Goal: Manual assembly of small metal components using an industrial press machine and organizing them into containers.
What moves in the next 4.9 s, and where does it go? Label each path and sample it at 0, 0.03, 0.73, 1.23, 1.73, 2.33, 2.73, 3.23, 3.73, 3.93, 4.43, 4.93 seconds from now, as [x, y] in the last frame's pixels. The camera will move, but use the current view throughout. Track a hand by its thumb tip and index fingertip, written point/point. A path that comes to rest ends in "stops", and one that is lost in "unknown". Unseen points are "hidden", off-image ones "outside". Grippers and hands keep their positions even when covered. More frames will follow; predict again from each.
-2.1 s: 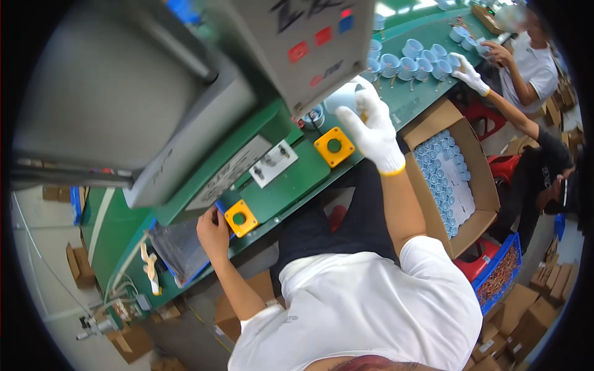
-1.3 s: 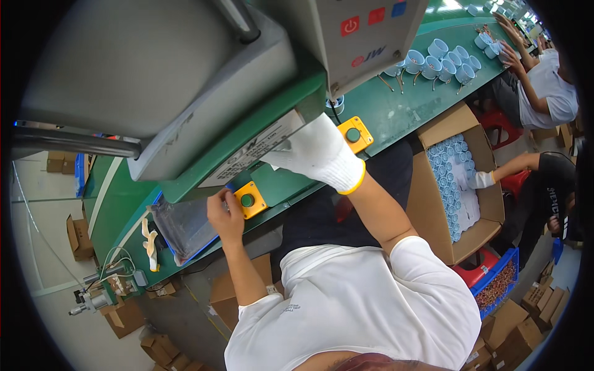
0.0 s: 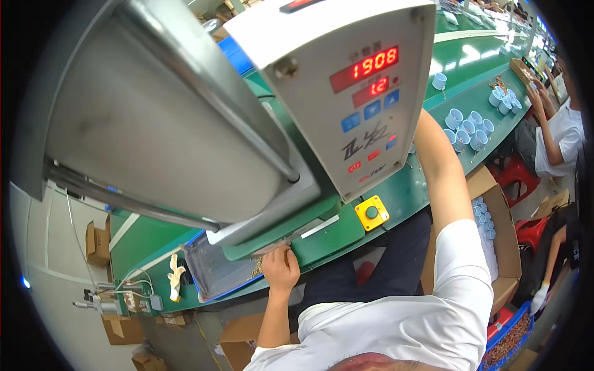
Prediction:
left hand: [285, 251]/[286, 249] [287, 250]/[287, 248] [273, 262]/[273, 260] [270, 240]/[274, 240] [281, 236]/[279, 231] [289, 213]/[285, 204] [298, 205]/[294, 199] [282, 193]/[286, 187] [281, 255]/[276, 248] [280, 260]/[274, 257] [250, 235]/[247, 226] [255, 245]/[254, 241]
right hand: [386, 91]/[387, 89] [387, 93]/[389, 91] [368, 211]/[375, 209] [372, 205]/[368, 194] [371, 213]/[368, 200] [372, 211]/[368, 199] [371, 211]/[367, 199] [372, 213]/[368, 202] [369, 219]/[368, 210] [365, 214]/[368, 212] [371, 205]/[366, 192] [373, 201]/[367, 190]

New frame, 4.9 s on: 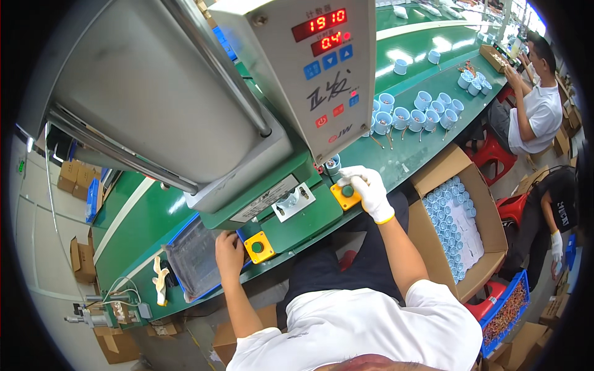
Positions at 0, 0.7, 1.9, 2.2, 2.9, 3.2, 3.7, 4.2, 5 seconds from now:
left hand: [236, 238]/[235, 233] [238, 244]/[235, 240] [239, 244]/[237, 242] [237, 241]/[235, 237] [235, 243]/[232, 241] [240, 237]/[238, 235] [239, 235]/[237, 228] [233, 245]/[227, 239] [238, 250]/[235, 247]
right hand: [350, 183]/[343, 173] [281, 203]/[282, 174] [330, 117]/[328, 101] [340, 145]/[339, 138] [301, 120]/[297, 118] [328, 120]/[324, 115] [352, 146]/[346, 137] [362, 125]/[361, 115] [281, 205]/[280, 181]

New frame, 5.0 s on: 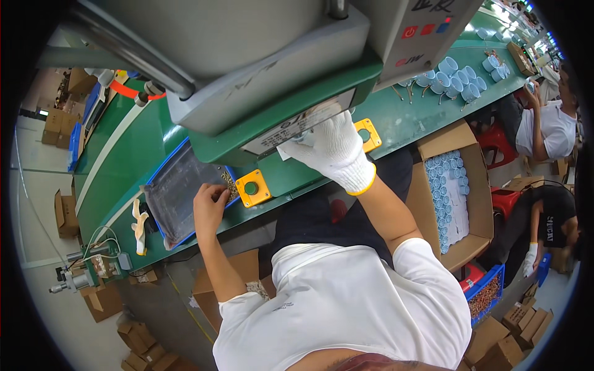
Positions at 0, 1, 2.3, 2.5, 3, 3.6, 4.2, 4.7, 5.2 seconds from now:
left hand: [225, 189]/[222, 185] [232, 185]/[230, 178] [255, 166]/[252, 159] [260, 157]/[258, 150] [255, 160]/[250, 159] [277, 120]/[268, 115] [254, 153]/[251, 143] [245, 187]/[241, 184] [203, 177]/[199, 171]
right hand: [287, 139]/[292, 109] [373, 136]/[371, 130] [372, 133]/[363, 130] [373, 131]/[364, 129] [372, 131]/[362, 130] [374, 131]/[363, 128] [374, 133]/[369, 129] [364, 136]/[361, 127] [371, 134]/[363, 125]

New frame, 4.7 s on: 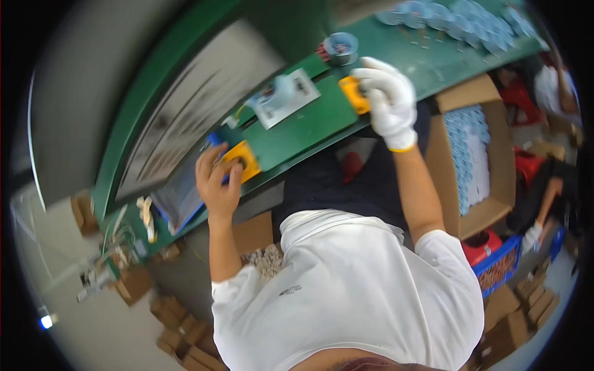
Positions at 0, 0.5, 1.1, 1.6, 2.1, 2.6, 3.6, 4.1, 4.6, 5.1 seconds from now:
light blue plastic cup housing with wire: [274, 96] [274, 96] [274, 96] [287, 98] hidden hidden hidden hidden hidden hidden
light blue plastic cup housing with wire: [341, 49] [341, 49] [341, 49] [341, 49] [341, 49] [344, 37] [265, 102] [276, 99] stops
left hand: [237, 162]/[233, 158] [199, 152]/[194, 147] [217, 153]/[216, 150] [252, 138]/[252, 134] [264, 135]/[262, 134] [258, 130]/[257, 129] [243, 139]/[246, 138] [239, 160]/[240, 156] [224, 158]/[229, 156] [242, 139]/[241, 135]
right hand: [370, 90]/[365, 80] [379, 87]/[367, 76] [368, 79]/[366, 68] [267, 103]/[257, 70] outside [355, 53]/[350, 43] [252, 115]/[260, 71] [340, 101]/[355, 77] [377, 74]/[365, 70] [377, 78]/[365, 69]

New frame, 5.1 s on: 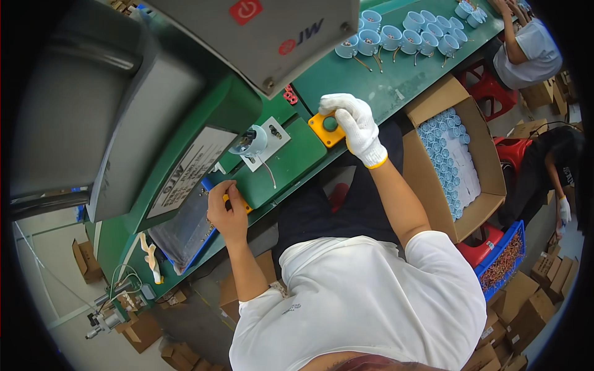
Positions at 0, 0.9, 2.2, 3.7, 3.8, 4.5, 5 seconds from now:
light blue plastic cup housing with wire: [346, 46] [346, 46] hidden hidden hidden hidden [319, 97]
left hand: [230, 184]/[229, 181] [219, 154]/[214, 153] [240, 202]/[232, 202] [221, 175]/[227, 176] [222, 173]/[227, 176] [227, 174]/[229, 172] [224, 177]/[231, 180]
right hand: [336, 112]/[325, 107] [331, 128]/[329, 119] [330, 121]/[330, 123] [281, 149]/[283, 105] [254, 154]/[251, 107] [299, 28]/[304, 20] [306, 117]/[314, 94]

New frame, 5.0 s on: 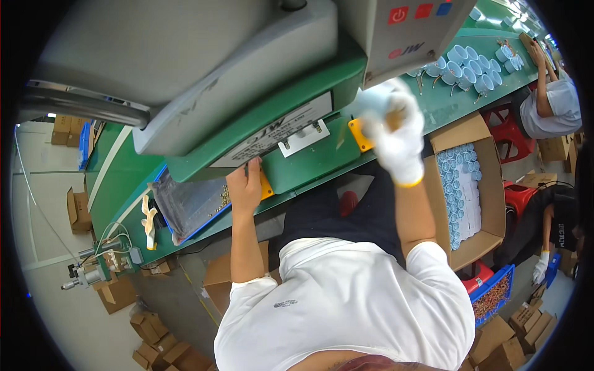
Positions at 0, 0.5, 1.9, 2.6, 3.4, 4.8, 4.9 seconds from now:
light blue plastic cup housing with wire: [373, 102] [294, 136] stops
left hand: [252, 156]/[257, 161] [245, 156]/[251, 159] [265, 161]/[262, 162] [255, 130]/[249, 123] [275, 121]/[274, 111] [221, 166]/[220, 160] [222, 167]/[220, 159]
right hand: [354, 117]/[366, 98] [280, 135]/[288, 106] [372, 118]/[364, 110] [365, 135]/[361, 119] [368, 131]/[362, 118] [379, 128]/[370, 114] [380, 129]/[370, 116]

